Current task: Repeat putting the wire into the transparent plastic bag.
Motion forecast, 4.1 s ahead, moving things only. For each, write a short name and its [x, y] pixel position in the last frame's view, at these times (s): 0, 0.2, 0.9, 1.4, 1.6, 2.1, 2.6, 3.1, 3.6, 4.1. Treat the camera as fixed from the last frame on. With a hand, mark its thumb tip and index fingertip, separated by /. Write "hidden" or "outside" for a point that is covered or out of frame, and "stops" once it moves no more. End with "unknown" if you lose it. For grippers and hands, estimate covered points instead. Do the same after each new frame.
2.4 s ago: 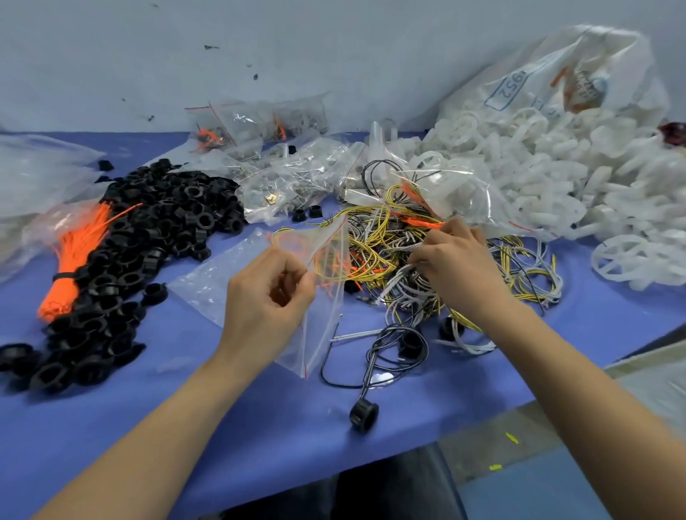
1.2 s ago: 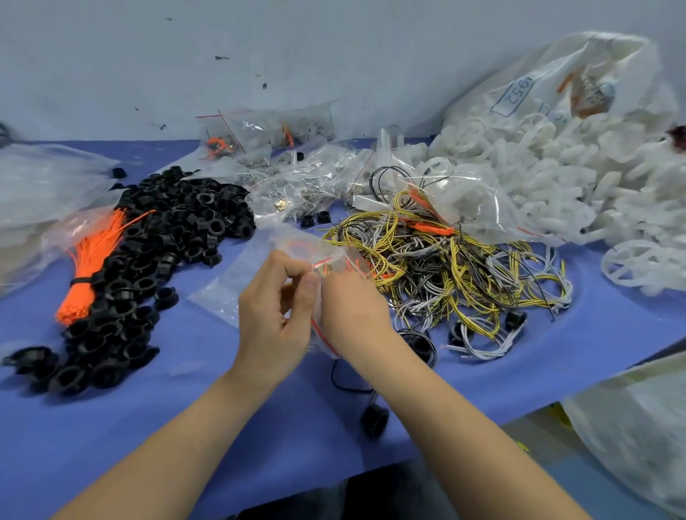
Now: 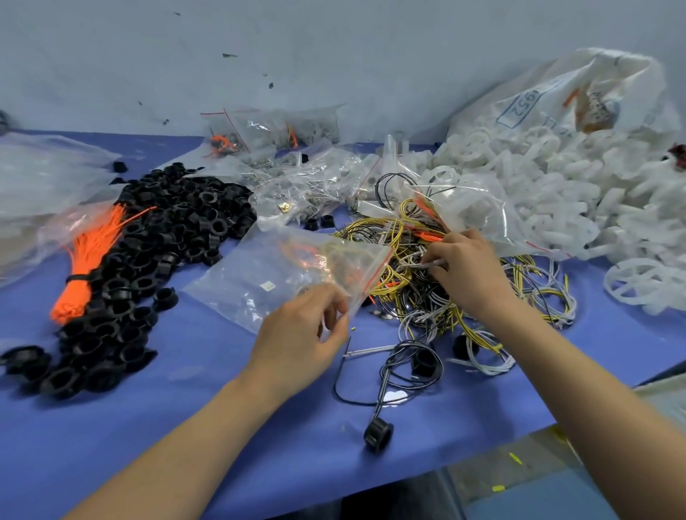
yellow wire coil: hidden [396, 255] [374, 257] [398, 258] [367, 302] [361, 282] [357, 286] [375, 289] [393, 280] [382, 321]
left hand: [341, 317]/[341, 314] [339, 313]/[338, 313] [294, 277]/[294, 280] [338, 283]/[333, 253] [362, 295]/[366, 295] [338, 292]/[351, 303] [342, 290]/[336, 322] [341, 324]/[355, 337] [319, 292]/[334, 306] [325, 291]/[344, 303]
right hand: [429, 262]/[423, 256] [425, 257]/[415, 248] [392, 250]/[392, 254] [423, 242]/[412, 250] [385, 271]/[374, 284] [404, 273]/[404, 265] [408, 287]/[411, 292] [427, 291]/[426, 297] [497, 271]/[496, 276] [388, 311]/[376, 312]

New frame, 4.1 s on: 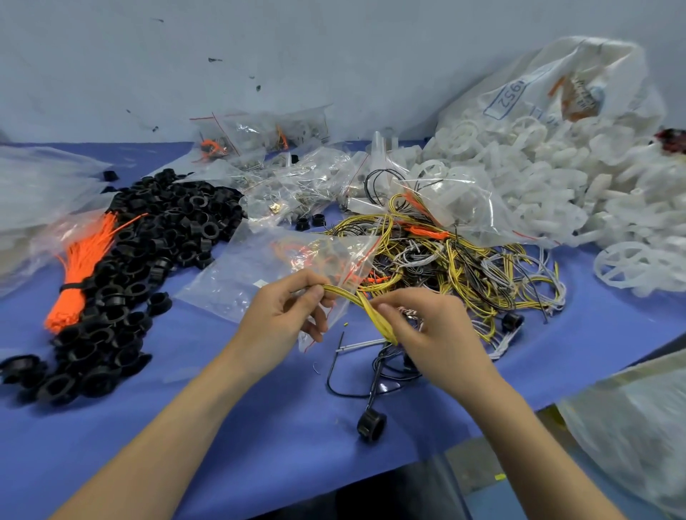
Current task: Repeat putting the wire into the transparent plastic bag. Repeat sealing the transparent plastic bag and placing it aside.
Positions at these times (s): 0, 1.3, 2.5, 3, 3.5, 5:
clear zip bag with red strip: [273, 268] [250, 270] [289, 282] [271, 274] [284, 279] [255, 283]
yellow wire coil: [373, 314] [324, 315] hidden [262, 282] [255, 288] [249, 290]
black wire coil: [397, 367] [397, 367] [351, 340] [336, 317] hidden [287, 293]
left hand: [316, 287]/[335, 298] [305, 278]/[310, 288] [297, 277]/[295, 285] [319, 285]/[320, 290] [341, 312]/[341, 304] [343, 351]/[348, 336]
right hand: [378, 304]/[367, 305] [308, 282]/[303, 289] [364, 354]/[364, 353] [335, 292]/[328, 307] [341, 292]/[322, 283] [308, 300]/[288, 287]

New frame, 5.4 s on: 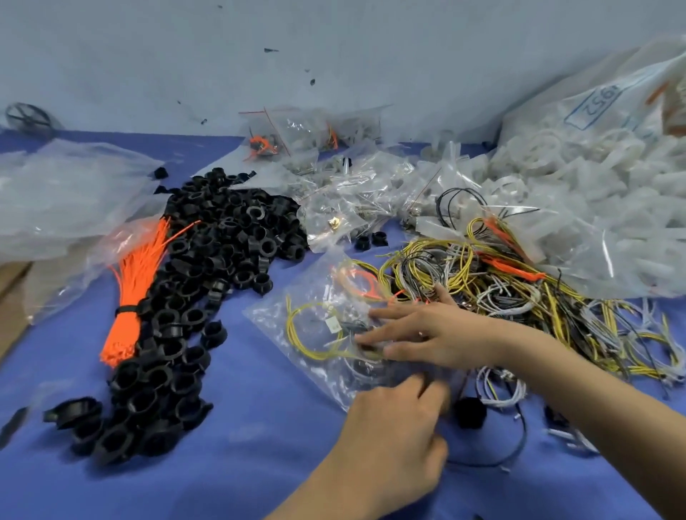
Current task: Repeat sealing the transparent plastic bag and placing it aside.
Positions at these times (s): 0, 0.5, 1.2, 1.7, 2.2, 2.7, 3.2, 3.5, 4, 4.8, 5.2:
clear zip bag with red strip: [327, 322] [341, 309] [326, 326] [326, 326] [349, 328] [350, 313] [369, 314] [359, 310] [363, 312] [340, 312] [335, 308]
yellow wire coil: [316, 330] [312, 318] [316, 341] [316, 341] [318, 354] [323, 341] [332, 341] [328, 336] [327, 339] [312, 337] [310, 337]
small bag of metal hardware: [334, 218] [337, 216] [451, 303] [400, 384] [443, 373] [417, 356] [390, 336] [378, 329] [366, 336] [357, 339] hidden
white plastic spoked wheel: hidden hidden hidden hidden hidden hidden hidden hidden outside [439, 319] [419, 319]
white plastic spoked wheel: hidden hidden hidden hidden hidden hidden hidden hidden outside [466, 288] [445, 286]
white plastic spoked wheel: hidden hidden hidden hidden hidden hidden hidden hidden outside [483, 343] [459, 345]
left hand: [439, 431]/[448, 398] [426, 373]/[441, 362] [396, 355]/[434, 405] [396, 376]/[415, 366] [431, 362]/[461, 341] [408, 345]/[413, 293] [414, 355]/[445, 314] [415, 358]/[448, 322] [417, 351]/[426, 291] [410, 361]/[428, 286] [403, 346]/[415, 283]
right hand: [378, 345]/[352, 337] [345, 234]/[333, 214] [481, 219]/[474, 221] [389, 411]/[378, 349] [408, 323]/[378, 316] [468, 337]/[434, 304] [651, 272]/[653, 259] [636, 264]/[651, 273] outside [444, 313]/[473, 325] [442, 332]/[442, 334]

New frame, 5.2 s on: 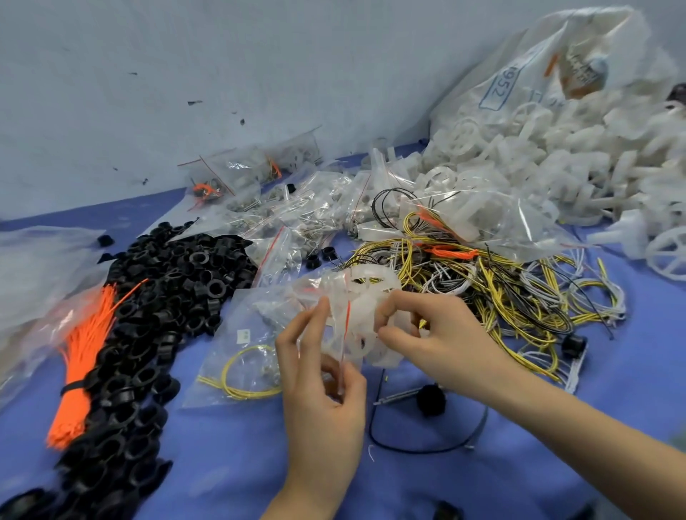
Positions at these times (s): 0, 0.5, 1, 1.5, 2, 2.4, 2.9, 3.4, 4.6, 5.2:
clear zip bag with red strip: [273, 338] [275, 340] [274, 338] [269, 332] [263, 341] [267, 325] [293, 267] [310, 281] [328, 268] [331, 267]
white wire coil: hidden hidden hidden hidden hidden hidden [289, 305] [317, 328] [311, 309] [313, 309]
yellow wire coil: [251, 373] [249, 373] [247, 373] [239, 368] [234, 385] [219, 375] [279, 362] [307, 377] [278, 345] [281, 343]
white plastic spoked wheel: [357, 327] [355, 339] [362, 352] [350, 352] [346, 332] [319, 321] [272, 302] [289, 326] [274, 300] [277, 296]
white plastic spoked wheel: [373, 289] [400, 303] [401, 309] [404, 359] [308, 302] [315, 300] [328, 296] [336, 340] [318, 301] [323, 299]
white plastic spoked wheel: [391, 343] [450, 382] [508, 421] [508, 421] [508, 421] [508, 421] [508, 421] [508, 421] hidden hidden
left hand: [349, 357]/[337, 295] [340, 359]/[347, 310] [346, 354]/[353, 309] [316, 349]/[333, 304] [329, 347]/[340, 304] [304, 340]/[335, 309] [244, 189]/[208, 213] [217, 211]/[222, 218] [301, 177]/[292, 185] [291, 178]/[297, 186]
right hand: [382, 333]/[380, 336] [401, 321]/[393, 280] [395, 350]/[378, 287] [361, 359]/[403, 333] [319, 292]/[317, 319] [313, 337]/[314, 349] [361, 223]/[391, 198] [371, 169]/[372, 160] [277, 180]/[285, 194] [290, 188]/[296, 192]

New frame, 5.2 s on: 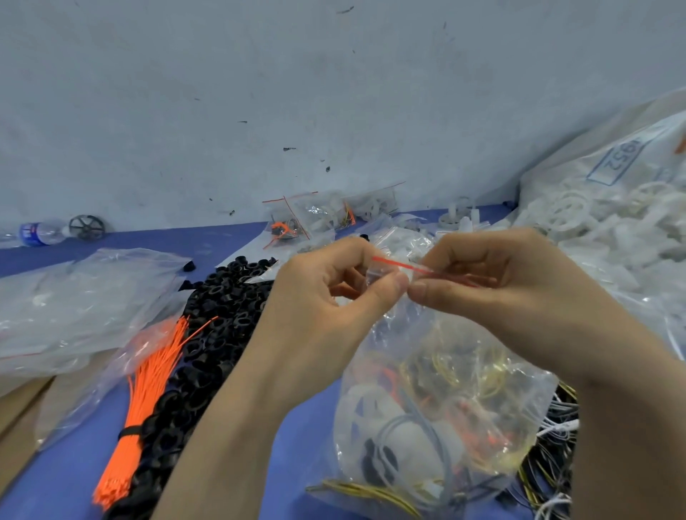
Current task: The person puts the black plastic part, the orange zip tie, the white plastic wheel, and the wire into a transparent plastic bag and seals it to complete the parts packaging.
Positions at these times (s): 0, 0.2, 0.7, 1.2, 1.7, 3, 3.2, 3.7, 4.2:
clear zip bag with red strip: [434, 391] [435, 392] [429, 397] [416, 396] [412, 394] [405, 385] [401, 381] [382, 376] [399, 382]
white wire coil: [414, 459] [414, 462] [415, 462] [410, 454] [405, 451] [398, 447] [396, 441] [380, 424] [389, 432]
yellow wire coil: [367, 495] [367, 498] [363, 497] [365, 498] [367, 499] [367, 488] [365, 482] [351, 470] [356, 475]
black wire coil: [482, 489] [480, 492] [482, 489] [473, 486] [466, 483] [456, 484] [451, 481] [434, 462] [441, 476]
white plastic spoked wheel: [370, 427] [370, 429] [372, 430] [370, 426] [367, 426] [367, 420] [366, 415] [353, 408] [362, 415]
white plastic spoked wheel: [429, 448] [429, 451] [432, 452] [430, 448] [427, 448] [428, 445] [427, 440] [413, 433] [418, 439]
left hand: [406, 280]/[408, 287] [413, 285]/[400, 295] [421, 293]/[411, 304] [432, 294]/[415, 297] [420, 294]/[407, 287] [396, 283]/[389, 275] [383, 275]/[377, 278] [351, 265]/[348, 265] [395, 289]/[391, 276]
right hand: [403, 293]/[406, 293] [428, 296]/[424, 298] [409, 297]/[411, 300] [421, 300]/[418, 304] [427, 306]/[433, 314] [475, 304]/[490, 327] [468, 293]/[496, 317] [473, 275]/[486, 309] [433, 297]/[433, 302]

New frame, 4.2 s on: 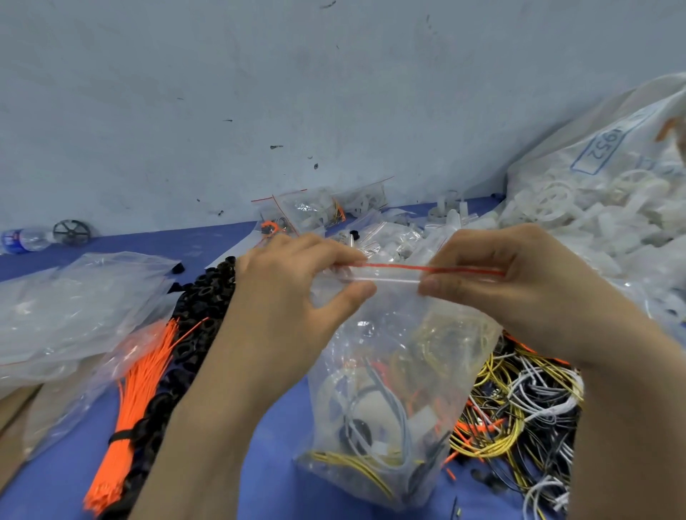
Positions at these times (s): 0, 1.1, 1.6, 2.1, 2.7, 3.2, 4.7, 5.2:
clear zip bag with red strip: [391, 375] [372, 370] [383, 390] [301, 134] [236, 210] stops
white wire coil: [375, 423] [356, 422] [348, 410] hidden hidden hidden hidden hidden
yellow wire coil: [352, 469] [353, 470] [339, 457] [279, 328] [224, 209] stops
black wire coil: [427, 463] [411, 452] [391, 471] [238, 123] hidden hidden hidden hidden
white plastic spoked wheel: [348, 407] [327, 409] hidden hidden hidden hidden hidden hidden
white plastic spoked wheel: [404, 429] [384, 423] hidden hidden hidden hidden hidden hidden
clear empty zip bag: hidden hidden [56, 390] [56, 390] [100, 332] [385, 235] [326, 277] [320, 299]
left hand: [378, 281]/[374, 269] [314, 276]/[296, 289] [180, 289]/[170, 275] [201, 330]/[204, 312] [147, 325]/[150, 332] [357, 304]/[386, 319] [302, 265]/[312, 273] [334, 273]/[329, 281]
right hand: [415, 288]/[416, 293] [424, 305]/[428, 288] [374, 351]/[387, 366] [348, 109]/[339, 158] [375, 227]/[351, 227] [406, 194]/[379, 197] [379, 270]/[359, 223] [345, 258]/[341, 211]

